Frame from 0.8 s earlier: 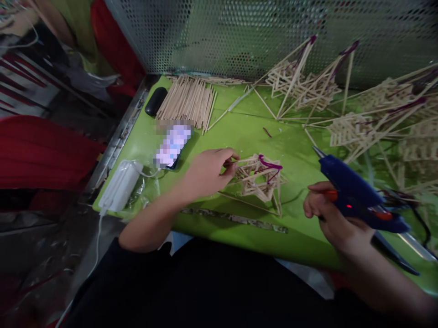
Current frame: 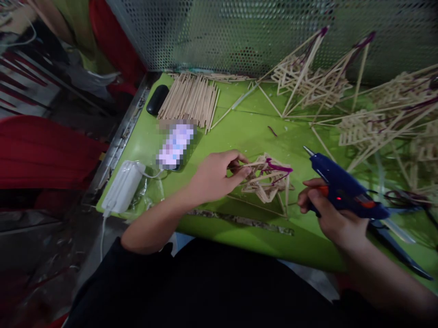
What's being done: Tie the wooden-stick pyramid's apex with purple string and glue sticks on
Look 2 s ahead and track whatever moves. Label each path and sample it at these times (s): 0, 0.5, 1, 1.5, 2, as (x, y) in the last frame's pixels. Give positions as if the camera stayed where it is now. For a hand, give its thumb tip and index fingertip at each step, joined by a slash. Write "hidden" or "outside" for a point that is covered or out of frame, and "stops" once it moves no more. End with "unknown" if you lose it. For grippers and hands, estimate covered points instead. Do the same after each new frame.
blue hot glue gun: (342, 186) (343, 188) (364, 193) (375, 199) (383, 198)
left hand: (250, 171)/(248, 168) (249, 173)/(252, 176) (270, 228)/(276, 228) (244, 268)/(239, 249) (176, 173)/(169, 163)
right hand: (306, 189)/(302, 186) (306, 190)/(301, 186) (323, 197)/(316, 190) (333, 204)/(323, 194) (335, 199)/(326, 191)

